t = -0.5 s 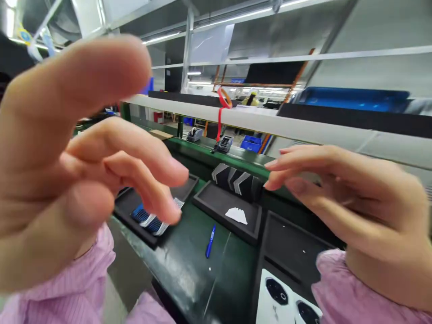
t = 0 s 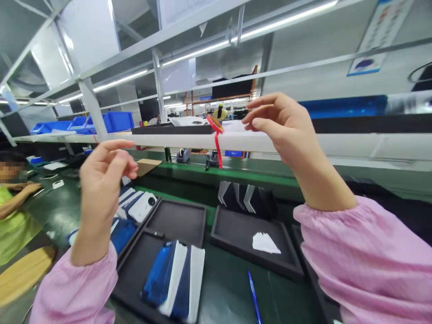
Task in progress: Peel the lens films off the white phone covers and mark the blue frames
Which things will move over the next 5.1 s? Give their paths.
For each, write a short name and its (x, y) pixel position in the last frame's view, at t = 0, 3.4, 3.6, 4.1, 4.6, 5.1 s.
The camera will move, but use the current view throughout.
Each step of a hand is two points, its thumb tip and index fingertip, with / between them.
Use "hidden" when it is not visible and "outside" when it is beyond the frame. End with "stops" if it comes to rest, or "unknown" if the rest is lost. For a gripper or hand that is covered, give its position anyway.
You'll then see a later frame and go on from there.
bunch of grey-white phone covers: (188, 121) (194, 131) (197, 133) (194, 130) (195, 132) (197, 133)
left hand: (133, 151)/(133, 143) (196, 121)/(193, 123) (201, 123)/(197, 124) unknown
right hand: (248, 124)/(245, 113) (197, 115)/(197, 121) (200, 117)/(199, 123) (198, 117)/(197, 122) (198, 119)/(199, 125) (203, 119)/(203, 125)

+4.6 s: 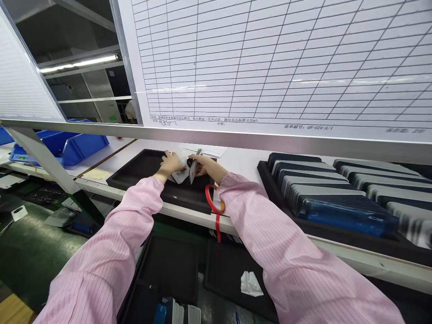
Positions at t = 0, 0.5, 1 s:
left hand: (185, 165)/(179, 157) (191, 165)/(187, 161) (196, 160)/(192, 160)

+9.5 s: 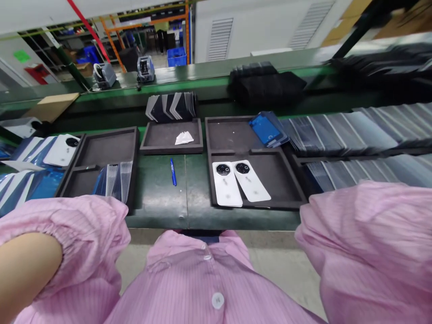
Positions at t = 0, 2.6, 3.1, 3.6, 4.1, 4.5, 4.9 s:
stack of white phone covers: (227, 184) (227, 184) (226, 185) (226, 184) (243, 176) (230, 164) (191, 150)
single white phone cover: (252, 181) (249, 181) (228, 184) (226, 185) (243, 176) (238, 166) (193, 160)

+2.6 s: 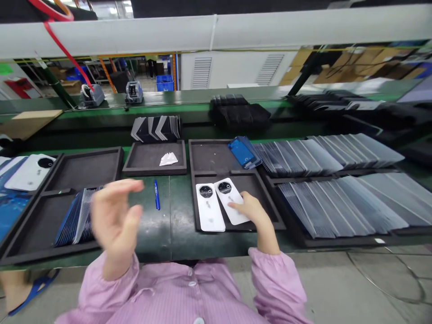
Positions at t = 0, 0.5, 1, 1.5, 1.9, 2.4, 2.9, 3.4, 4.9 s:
stack of white phone covers: (210, 207) (210, 206) (209, 205) (223, 199) (210, 188) (170, 178) (185, 180) (174, 180) (173, 189)
single white phone cover: (232, 201) (212, 204) (210, 205) (225, 197) (219, 187) (175, 183) (187, 193) (178, 189) (179, 200)
clear lens film: hidden hidden hidden hidden hidden (183, 155) (202, 166) (230, 155) (256, 143)
left hand: (142, 193)/(133, 179) (192, 198)/(191, 192) (206, 214)/(193, 190) (228, 186)/(231, 173) (198, 171)/(204, 166) (161, 162)/(189, 169) (189, 177)/(205, 178) (156, 165)/(194, 168) (146, 180)/(202, 188)
right hand: (229, 203)/(236, 201) (213, 199)/(219, 204) (205, 203)/(211, 195) (217, 206)/(217, 199) (209, 199)/(209, 190) (197, 161)/(193, 151) (211, 159)/(207, 160) (250, 148)/(254, 158) (264, 135)/(267, 146)

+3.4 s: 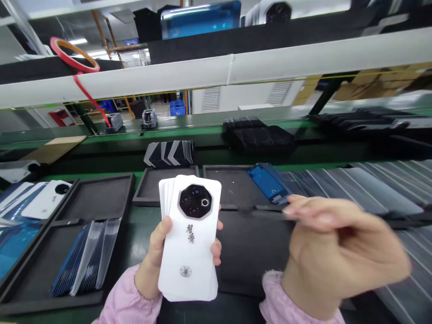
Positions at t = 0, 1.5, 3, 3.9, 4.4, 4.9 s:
stack of white phone covers: (189, 238) (190, 253) (204, 240) (201, 234) (191, 227) (183, 217)
single white phone cover: (192, 238) (192, 255) (210, 244) (208, 238) (217, 215) (232, 245)
clear lens film: (265, 211) (302, 196) (236, 216) (218, 208) (214, 190) (227, 224)
left hand: (167, 215)/(214, 217) (153, 239)/(226, 249) (202, 213)/(232, 239) (203, 216)/(225, 228) (204, 214)/(206, 202) (174, 185)/(200, 194)
right hand: (297, 208)/(304, 222) (318, 192)/(317, 199) (244, 209)/(253, 194) (242, 185)/(255, 170) (220, 199)/(232, 182) (233, 232)/(235, 214)

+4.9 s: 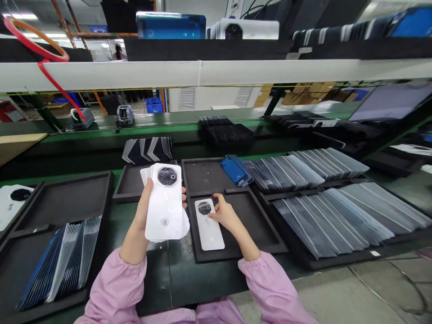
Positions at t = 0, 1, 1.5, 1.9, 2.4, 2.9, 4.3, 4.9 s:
stack of white phone covers: (166, 203) (182, 222) (180, 220) (172, 213) (171, 214) (170, 215) (168, 217) (168, 218)
clear lens film: (167, 176) (199, 206) (196, 203) (219, 185) (249, 162) (247, 162) (251, 159) (252, 159)
left hand: (158, 175)/(181, 181) (196, 216)/(202, 217) (192, 214)/(202, 216) (153, 192)/(192, 200) (149, 196)/(191, 200) (149, 200)/(192, 202) (144, 200)/(191, 206) (144, 200)/(189, 204)
right hand: (209, 214)/(211, 199) (200, 194)/(206, 197) (203, 192)/(203, 198) unknown

